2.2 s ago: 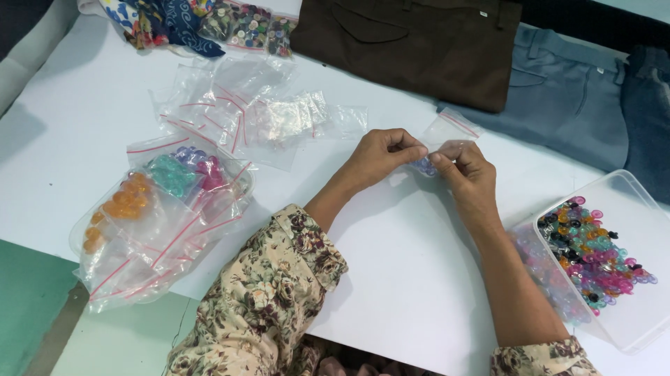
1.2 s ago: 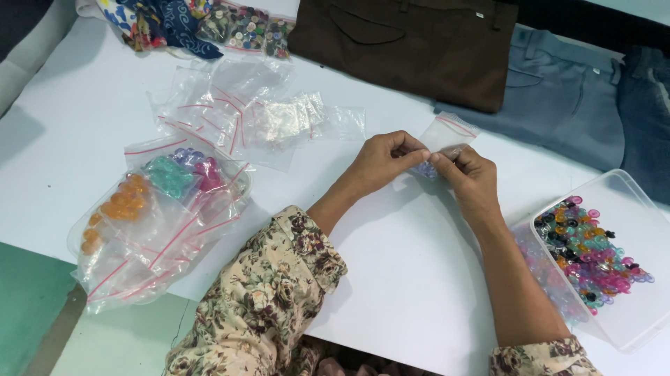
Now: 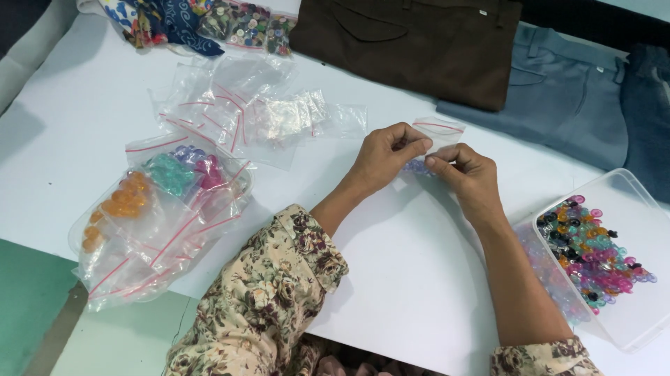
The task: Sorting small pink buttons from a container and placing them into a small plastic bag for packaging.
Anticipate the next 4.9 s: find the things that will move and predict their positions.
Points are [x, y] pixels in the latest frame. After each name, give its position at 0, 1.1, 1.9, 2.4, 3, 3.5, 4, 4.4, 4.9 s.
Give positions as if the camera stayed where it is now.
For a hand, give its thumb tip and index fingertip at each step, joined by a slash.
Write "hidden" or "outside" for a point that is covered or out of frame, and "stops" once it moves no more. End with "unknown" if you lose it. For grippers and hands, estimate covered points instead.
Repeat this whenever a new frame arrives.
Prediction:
small zip bag of purple buttons: [429, 148] [434, 157] [424, 163] [414, 157] [349, 196] [75, 237] [177, 169] stops
left hand: [429, 142]/[425, 145] [437, 152]/[436, 147] [430, 148]/[432, 142] [423, 148]/[425, 138] [280, 249]/[284, 205] outside [100, 270]/[107, 256] [110, 267]/[117, 255] [123, 292]/[122, 272]
right hand: [425, 161]/[431, 164] [448, 147]/[447, 151] [410, 170]/[413, 165] [431, 156]/[433, 151] [351, 197]/[344, 191] [134, 269]/[108, 234] [132, 309]/[101, 250] [149, 309]/[136, 254] [158, 300]/[140, 254]

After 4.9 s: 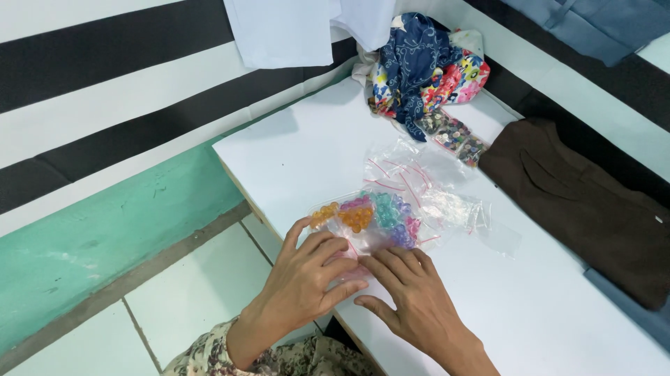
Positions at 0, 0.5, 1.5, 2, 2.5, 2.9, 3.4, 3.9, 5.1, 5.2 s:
left hand: [367, 282]/[355, 265] [367, 286]/[355, 267] outside outside outside outside outside [543, 340]/[543, 336] outside outside
right hand: [356, 299]/[363, 258] [364, 296]/[366, 261] outside outside outside outside outside [555, 364]/[560, 358] outside outside

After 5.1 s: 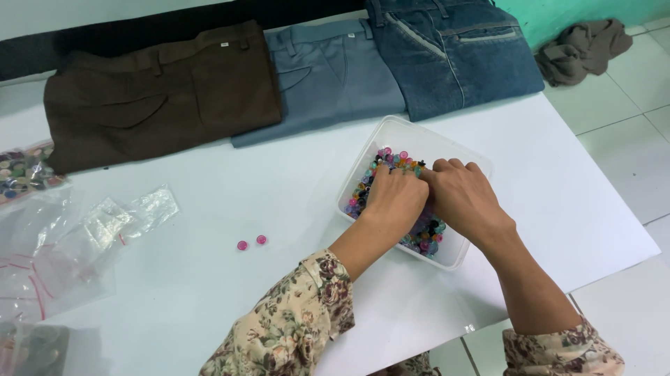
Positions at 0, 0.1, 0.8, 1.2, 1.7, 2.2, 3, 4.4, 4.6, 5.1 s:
pink button: hidden hidden hidden [286, 254] [266, 265] stops
left hand: [406, 192]/[406, 202] [407, 196]/[406, 206] [387, 194]/[385, 196] [249, 271]/[246, 273] [248, 278]/[245, 261] [379, 227]/[390, 237] [407, 204]/[407, 206] [253, 304]/[240, 296] [293, 271]/[288, 264] [395, 203]/[398, 211]
right hand: [436, 197]/[429, 192] [438, 198]/[430, 194] [419, 183]/[416, 171] [279, 261]/[277, 252] [260, 269]/[254, 256] [426, 215]/[425, 208] [437, 222]/[436, 220] [265, 288]/[267, 281] [334, 251]/[328, 240] [415, 230]/[413, 222]

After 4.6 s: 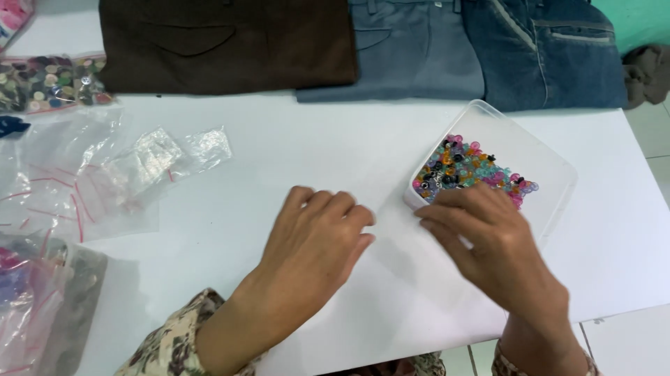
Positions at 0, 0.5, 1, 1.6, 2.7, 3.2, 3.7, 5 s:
pink button: hidden hidden hidden [333, 176] [301, 188] stops
pink button: hidden hidden hidden [363, 207] [311, 189] stops
left hand: [370, 237]/[365, 228] [460, 188]/[462, 198] [459, 186]/[460, 192] [331, 176]/[326, 175] [430, 190]/[444, 197] [446, 190]/[452, 200] [444, 199]/[447, 207] [291, 164]/[291, 169]
right hand: [424, 223]/[420, 211] [480, 219]/[477, 211] [480, 217]/[477, 207] [370, 211]/[368, 202] [481, 201]/[474, 187] [482, 221]/[481, 216] [478, 223]/[479, 220] [317, 174]/[316, 167]

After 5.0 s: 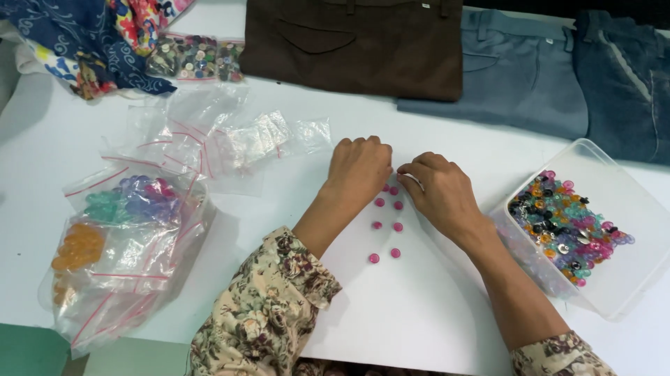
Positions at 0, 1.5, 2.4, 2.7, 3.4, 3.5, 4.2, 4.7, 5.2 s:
small clear zip bag with red seal: [310, 135] [310, 135] [310, 135] [310, 135] [306, 128] [309, 130] [406, 122] [416, 148] [405, 165]
left hand: [381, 164]/[380, 169] [370, 178]/[372, 190] [374, 179]/[376, 190] [372, 175]/[371, 183] [264, 122]/[273, 126] [272, 124]/[278, 129] [382, 131]/[379, 142] [406, 157]/[399, 157] [419, 197]/[418, 149]
right hand: [404, 178]/[404, 171] [402, 188]/[399, 180] [405, 190]/[403, 183] [414, 184]/[412, 177] [317, 152]/[311, 137] [318, 155]/[317, 146] [397, 159]/[398, 153] [413, 156]/[419, 151] [413, 174]/[407, 170]

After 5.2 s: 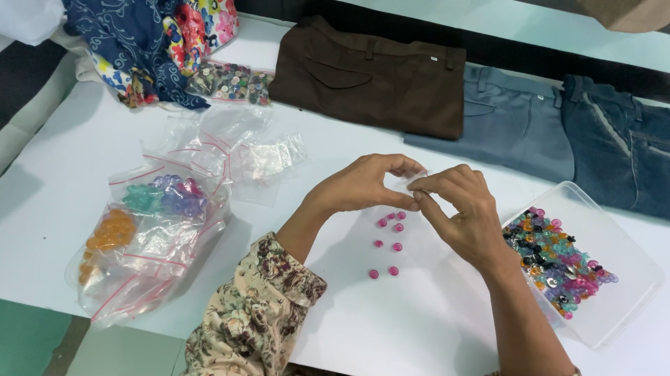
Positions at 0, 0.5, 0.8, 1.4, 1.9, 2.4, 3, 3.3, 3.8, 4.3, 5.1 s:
small clear zip bag with red seal: [408, 188] [390, 165] [395, 170] [401, 182] [392, 164] [396, 159] [407, 190] [407, 186] [388, 153] [393, 166] [411, 198]
pink button: [382, 222] [382, 222] [382, 222] [382, 222] [382, 222] [382, 222] [382, 222] [382, 222] [384, 223] [392, 226] [436, 193]
pink button: [390, 216] [390, 216] [390, 216] [390, 216] [390, 216] [402, 204] [420, 186] [402, 185] hidden hidden hidden
pink button: [392, 198] [392, 198] [394, 198] hidden hidden hidden hidden hidden [373, 177] [377, 189] [389, 217]
left hand: [419, 212]/[421, 173] [399, 181]/[395, 148] [400, 189]/[398, 153] [409, 204]/[408, 167] [405, 181]/[394, 146] [403, 176]/[397, 140] [412, 206]/[415, 175] [410, 207]/[411, 175] [390, 168]/[386, 135] [396, 183]/[393, 148] [414, 214]/[419, 188]
right hand: [416, 192]/[410, 188] [399, 195]/[400, 185] [397, 202]/[399, 197] [424, 176]/[426, 158] [414, 189]/[415, 175] [391, 222]/[386, 215] [421, 187]/[423, 174] [433, 178]/[434, 165] [379, 233]/[374, 219] [390, 225]/[388, 213] [431, 199]/[428, 187]

